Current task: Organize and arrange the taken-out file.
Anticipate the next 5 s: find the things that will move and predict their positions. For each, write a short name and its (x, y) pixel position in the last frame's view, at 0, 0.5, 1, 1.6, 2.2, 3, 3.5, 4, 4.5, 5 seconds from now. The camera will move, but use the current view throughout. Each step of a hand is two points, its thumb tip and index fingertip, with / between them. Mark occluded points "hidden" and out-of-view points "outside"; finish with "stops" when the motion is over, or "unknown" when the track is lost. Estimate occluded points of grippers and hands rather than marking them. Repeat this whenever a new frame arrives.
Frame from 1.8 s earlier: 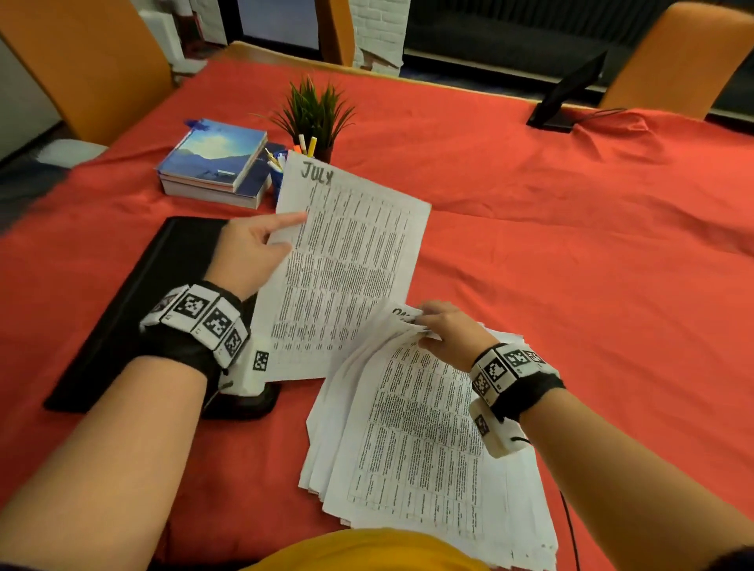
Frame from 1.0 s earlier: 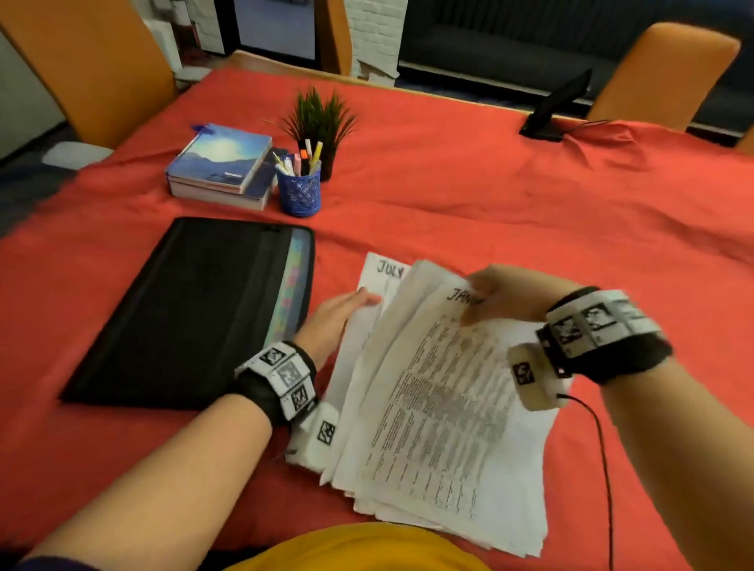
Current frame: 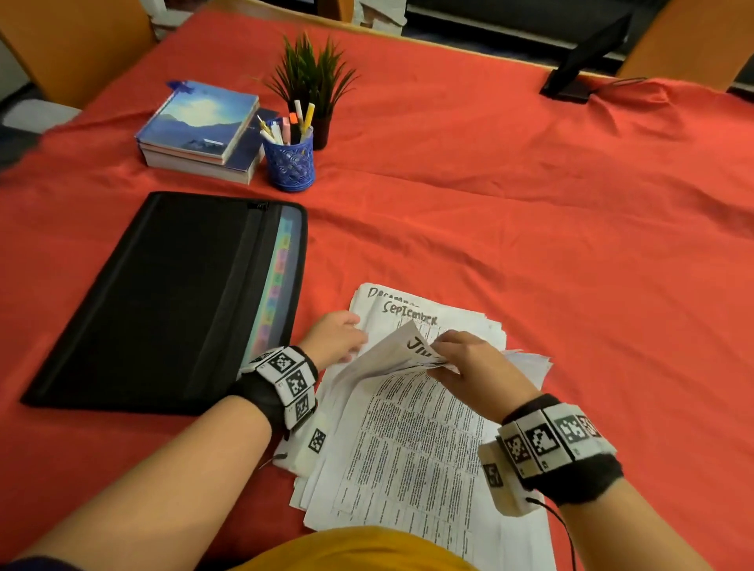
printed sheets labeled August: hidden hidden hidden (407, 310) (407, 310) (411, 300) (413, 294) (417, 316) stops
left hand: (364, 336)/(362, 317) (369, 339)/(356, 344) (378, 330)/(379, 306) (380, 338)/(389, 327) (399, 331)/(399, 332) (380, 318)/(385, 310) (395, 339)/(367, 350) (382, 340)/(375, 320) (383, 340)/(376, 358) (383, 328)/(381, 328)
right hand: (429, 367)/(423, 360) (434, 363)/(426, 358) (438, 374)/(432, 365) (437, 372)/(430, 364) (443, 374)/(434, 371) (449, 377)/(434, 366) (443, 371)/(436, 361) stops

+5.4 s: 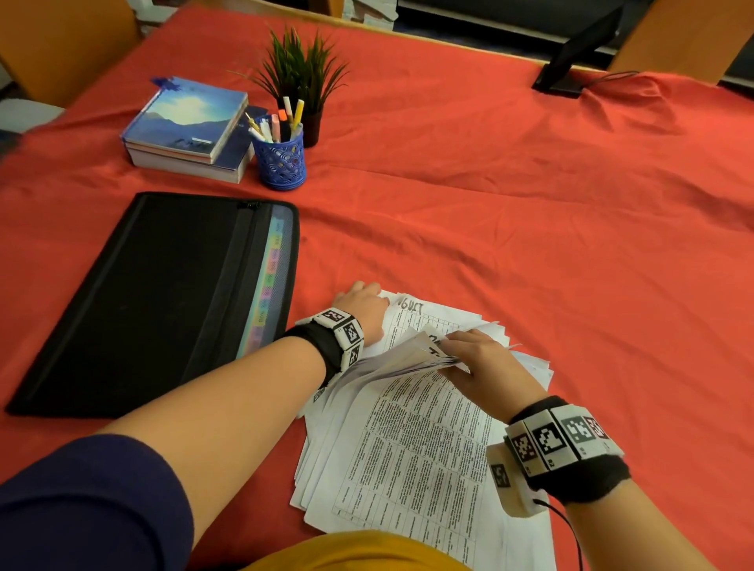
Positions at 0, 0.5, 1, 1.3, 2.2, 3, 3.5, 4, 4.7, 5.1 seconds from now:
stack of printed papers: (424, 437) (423, 438) (422, 437) (421, 432) (501, 478) (433, 429) (430, 439) stops
printed sheets labeled August: (422, 320) (425, 322) (408, 308) (371, 287) (394, 328) hidden hidden hidden hidden hidden
left hand: (375, 325)/(382, 309) (390, 346)/(390, 349) (376, 322)/(353, 334) (331, 248)/(327, 263) (338, 263)/(340, 262) (388, 366)/(388, 356) (354, 336)/(348, 329) (385, 357)/(385, 357) (378, 341)/(387, 329) (371, 336)/(374, 330)
right hand: (440, 370)/(432, 361) (442, 373)/(433, 363) (442, 353)/(433, 337) (428, 335)/(421, 321) (620, 401)/(589, 370) (437, 349)/(444, 287) (450, 376)/(434, 372) (454, 378)/(437, 361) stops

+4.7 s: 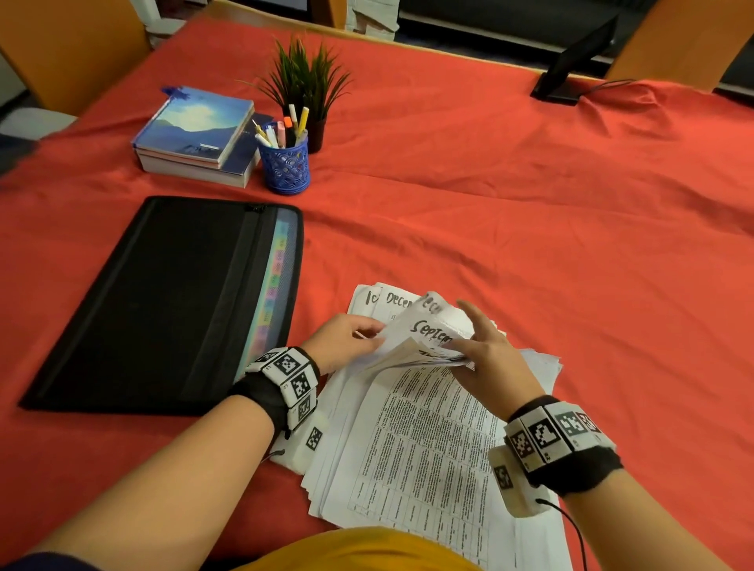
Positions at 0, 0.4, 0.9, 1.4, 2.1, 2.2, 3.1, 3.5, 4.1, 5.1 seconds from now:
printed sheets labeled October: hidden (372, 302) (386, 312) hidden hidden hidden hidden (394, 318) (401, 310) (377, 299)
left hand: (380, 339)/(389, 328) (373, 335)/(376, 329) (368, 323)/(371, 326) (378, 340)/(381, 330) (383, 326)/(384, 332) (376, 324)/(377, 334) (373, 335)/(387, 329) (378, 311)/(385, 309) (390, 328)/(379, 286) (385, 326)/(386, 335)

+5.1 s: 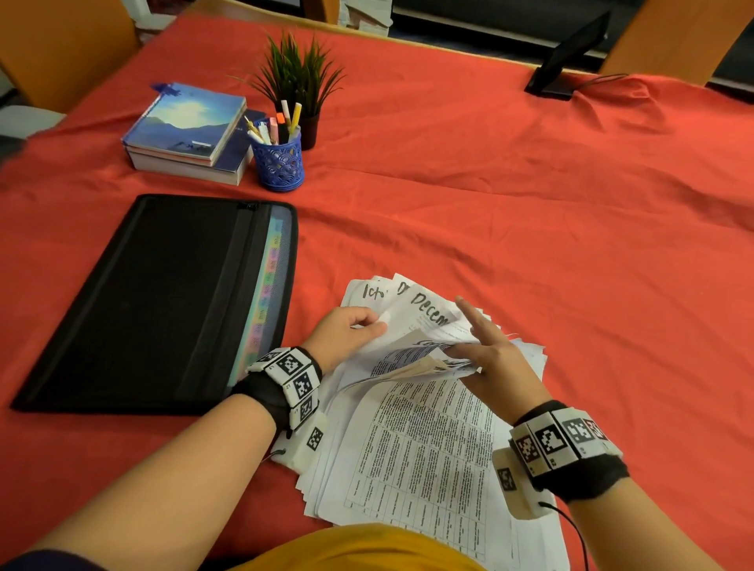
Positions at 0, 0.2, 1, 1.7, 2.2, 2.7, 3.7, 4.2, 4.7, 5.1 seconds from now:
printed sheets labeled August: hidden hidden hidden (430, 321) (419, 322) (419, 322) (397, 316) (413, 323) (428, 330) (441, 336)
left hand: (381, 323)/(382, 332) (378, 323)/(374, 289) (398, 342)/(396, 308) (385, 337)/(380, 350) (394, 377)/(399, 371) (385, 360)/(361, 362) (370, 342)/(374, 349) (375, 333)/(376, 328) (382, 363)/(379, 346) (380, 380)/(394, 366)
right hand: (461, 368)/(439, 354) (460, 371)/(442, 355) (460, 366)/(447, 353) (454, 361)/(444, 337) (452, 366)/(446, 357) (453, 354)/(452, 322) (458, 341)/(454, 336) (453, 349)/(459, 322) (503, 406)/(517, 414) (464, 370)/(483, 298)

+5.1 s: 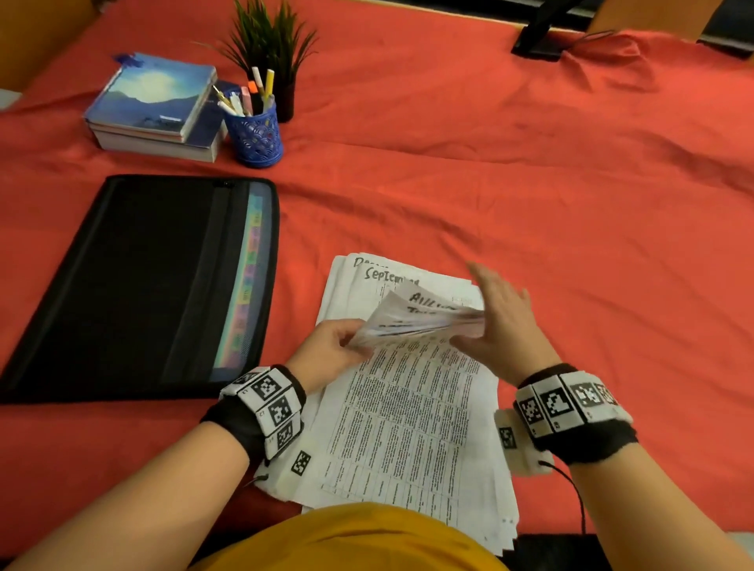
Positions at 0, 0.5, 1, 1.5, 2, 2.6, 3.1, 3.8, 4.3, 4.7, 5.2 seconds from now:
printed sheets labeled October: hidden hidden hidden hidden (342, 260) (342, 260) (365, 268) (346, 253) (366, 269) (385, 268) (368, 255)
left hand: (369, 354)/(382, 339) (363, 317)/(354, 296) (361, 299)/(362, 307) (343, 311)/(335, 290) (366, 328)/(373, 332) (367, 332)/(372, 335) (347, 305)/(349, 288) (374, 339)/(383, 340) (356, 314)/(356, 301) (371, 326)/(359, 340) (359, 300)/(362, 302)
right hand: (453, 340)/(470, 266) (430, 354)/(416, 346) (444, 340)/(426, 327) (442, 336)/(425, 312) (447, 337)/(430, 321) (450, 339)/(438, 322) (445, 339)/(435, 324) (451, 338)/(436, 319) stops

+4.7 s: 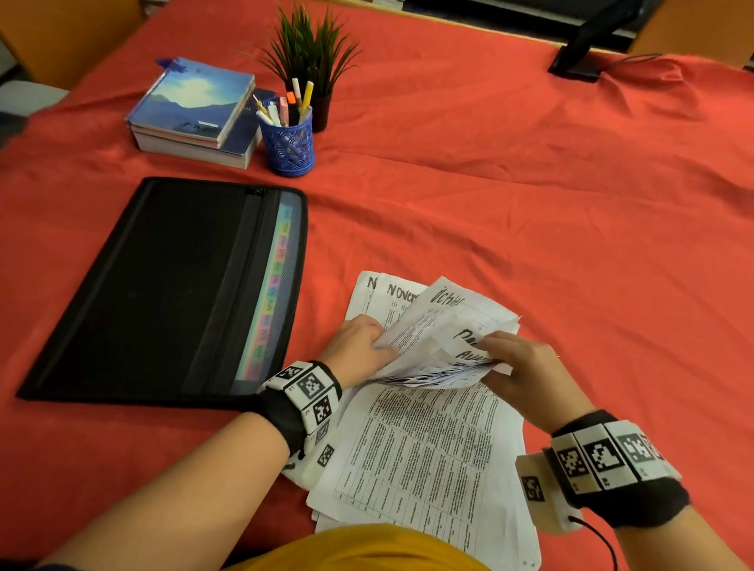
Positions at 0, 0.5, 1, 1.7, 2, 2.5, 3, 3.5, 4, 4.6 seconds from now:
stack of printed papers: (424, 424) (424, 423) (425, 423) (427, 427) (427, 431) (423, 441) (458, 436) (439, 424) (432, 425) (432, 424)
printed sheets labeled October: (434, 310) (416, 293) (402, 299) (431, 306) (365, 257) (285, 176) (422, 336) (475, 345) hidden hidden
left hand: (394, 347)/(381, 361) (385, 320)/(386, 322) (396, 334)/(375, 346) (383, 315)/(381, 328) (325, 213)/(321, 222) (204, 114)/(203, 120) (391, 341)/(392, 325) (416, 380)/(417, 376) (386, 323)/(378, 315) (399, 348)/(365, 351)
right hand: (485, 374)/(468, 354) (481, 374)/(465, 353) (482, 374)/(467, 353) (481, 368)/(466, 351) (472, 351)/(462, 337) (492, 364)/(481, 354) (520, 348)/(509, 315) (481, 352)/(488, 313) (476, 374)/(470, 366) (485, 376)/(470, 367)

